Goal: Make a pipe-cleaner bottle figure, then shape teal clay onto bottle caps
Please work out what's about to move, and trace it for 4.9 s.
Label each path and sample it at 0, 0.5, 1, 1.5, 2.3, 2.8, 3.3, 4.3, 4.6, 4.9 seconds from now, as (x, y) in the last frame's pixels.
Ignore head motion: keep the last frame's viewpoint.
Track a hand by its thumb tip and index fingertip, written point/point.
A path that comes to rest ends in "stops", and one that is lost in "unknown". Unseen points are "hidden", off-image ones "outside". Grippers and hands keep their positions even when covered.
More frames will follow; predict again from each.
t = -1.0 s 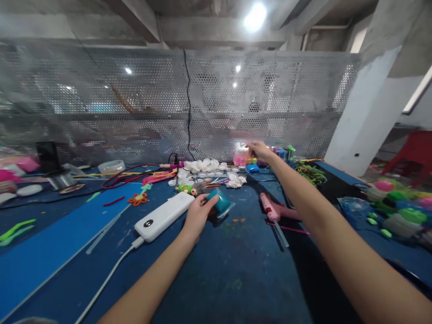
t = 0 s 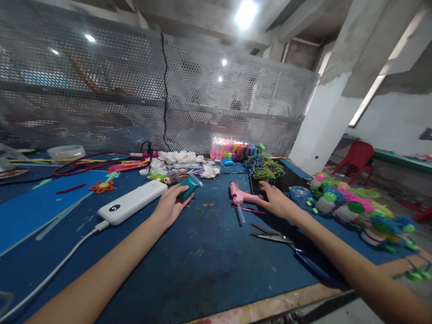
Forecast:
teal clay in clear plastic packet: (190, 186) (193, 185) (198, 186) (199, 186) (206, 182) (233, 193) (233, 202) (232, 198) (233, 190) (230, 192)
left hand: (189, 187)/(186, 183) (193, 185)/(190, 183) (197, 187)/(196, 184) (200, 187)/(197, 183) (207, 185)/(203, 179) (239, 204)/(232, 193) (240, 215)/(231, 211) (238, 209)/(231, 212) (231, 198)/(226, 192) (224, 195)/(220, 189)
right hand: (255, 196)/(259, 181) (271, 189)/(262, 183) (266, 188)/(261, 187) (269, 175)/(262, 175) (259, 166)/(258, 162) (233, 197)/(233, 192) (233, 206)/(238, 207) (233, 205)/(237, 207) (236, 196)/(235, 191) (232, 201)/(232, 192)

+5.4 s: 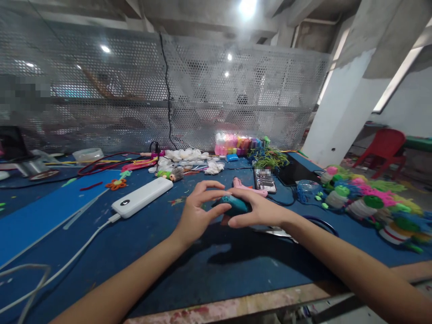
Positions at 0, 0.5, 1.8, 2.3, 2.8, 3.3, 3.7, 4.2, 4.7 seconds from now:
teal clay in clear plastic packet: (234, 204) (235, 209) (217, 208) (219, 215) (210, 211) (210, 211) (211, 208) (213, 192) (214, 197)
blue-handled scissors: (290, 235) (290, 235) (329, 245) (285, 216) (248, 217) (248, 220) (277, 224) (275, 246) (275, 246)
left hand: (230, 205)/(231, 195) (230, 201)/(231, 203) (225, 195)/(220, 188) (228, 198)/(217, 197) (218, 200)/(201, 195) (219, 199)/(202, 195) (215, 192)/(205, 187) (212, 186)/(209, 179) (216, 193)/(211, 185)
right hand: (228, 226)/(217, 204) (225, 224)/(218, 210) (326, 249)/(324, 247) (261, 214)/(262, 209) (230, 238)/(245, 210) (229, 240)/(246, 219) (261, 236)/(276, 232) (237, 207)/(242, 210) (226, 200)/(230, 209)

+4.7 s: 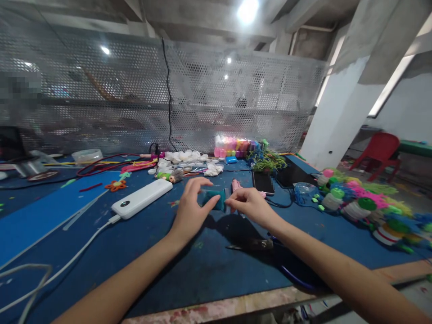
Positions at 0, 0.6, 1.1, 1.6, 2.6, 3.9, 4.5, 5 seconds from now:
teal clay in clear plastic packet: (214, 199) (223, 205) (223, 206) (223, 207) (235, 187) (231, 192) (230, 195) (221, 200)
white power bank with cable: (143, 198) (143, 198) (143, 198) (143, 198) (143, 198) outside (32, 223) (32, 223)
left hand: (216, 195)/(211, 187) (225, 215)/(222, 214) (225, 216)/(224, 215) (222, 212)/(224, 216) (228, 196)/(227, 198) (94, 190)/(79, 197) (229, 207)/(228, 212) (225, 202)/(209, 202)
right hand: (226, 201)/(230, 210) (222, 208)/(229, 216) (223, 209)/(227, 220) (225, 210)/(232, 220) (237, 186)/(238, 193) (234, 189)/(230, 198) (228, 189)/(228, 203) (226, 203)/(227, 196)

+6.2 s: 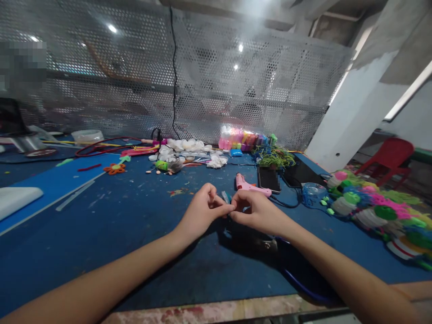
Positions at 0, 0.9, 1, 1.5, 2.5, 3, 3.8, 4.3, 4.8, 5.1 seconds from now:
teal clay in clear plastic packet: (227, 199) (228, 200) (229, 200) (230, 199) (230, 192) (231, 193) (235, 188) (223, 209) (218, 202) (219, 207)
left hand: (236, 206)/(213, 198) (235, 209)/(216, 200) (235, 209)/(216, 201) (236, 208)/(218, 201) (235, 202)/(230, 212) (236, 204)/(228, 219) (225, 194)/(222, 207) (239, 230)/(237, 195) (232, 212)/(227, 204) (235, 218)/(229, 210)
right hand: (231, 216)/(233, 214) (236, 215)/(238, 221) (236, 215)/(238, 220) (237, 214)/(240, 220) (232, 205)/(235, 211) (230, 202)/(232, 203) (235, 206)/(240, 217) (235, 208)/(244, 222) (238, 214)/(224, 205) (238, 216)/(220, 211)

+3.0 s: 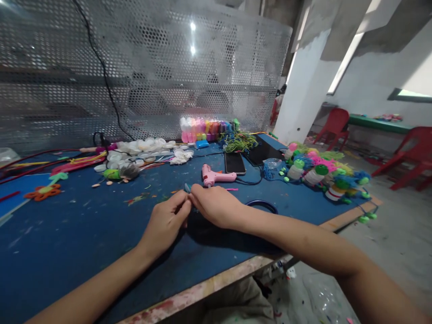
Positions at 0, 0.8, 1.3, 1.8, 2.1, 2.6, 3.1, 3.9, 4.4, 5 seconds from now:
teal clay in clear plastic packet: (188, 190) (189, 184) (178, 209) (170, 203) (175, 207) (178, 217) (169, 220) (178, 203) (178, 211) (174, 208)
left hand: (191, 200)/(187, 216) (179, 193)/(179, 207) (198, 224)/(194, 190) (189, 209)/(185, 202) (194, 213)/(188, 208) (192, 224)/(183, 222) (189, 226)/(188, 219) (188, 213)/(183, 206) (188, 221)/(186, 215) (188, 218)/(184, 211)
right hand: (188, 199)/(193, 199) (192, 202)/(197, 211) (189, 204)/(200, 216) (192, 210)/(175, 205) (195, 211)/(175, 212) (207, 222)/(182, 234) (188, 239)/(182, 232) (191, 178)/(186, 179) (208, 218)/(186, 228) (192, 229)/(182, 225)

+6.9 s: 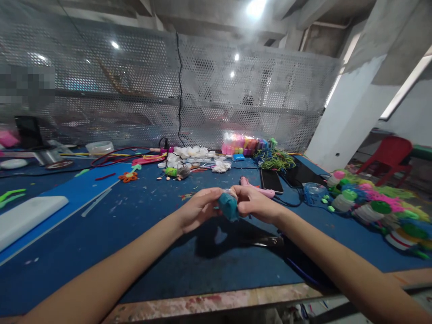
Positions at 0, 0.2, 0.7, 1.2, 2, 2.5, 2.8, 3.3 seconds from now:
teal clay in clear plastic packet: (228, 206) (230, 204) (228, 195) (230, 214) (221, 194) (230, 186) (230, 187) (223, 184)
left hand: (226, 193)/(231, 196) (227, 195)/(229, 196) (230, 204)/(220, 199) (230, 201)/(221, 203) (223, 192)/(221, 194) (231, 198)/(232, 190) (232, 196)/(231, 192) (220, 197)/(216, 195)
right hand: (234, 208)/(237, 203) (228, 208)/(238, 200) (229, 204)/(238, 198) (228, 200)/(238, 202) (227, 205)/(230, 202) (234, 189)/(238, 193) (232, 188)/(236, 191) (226, 194)/(232, 193)

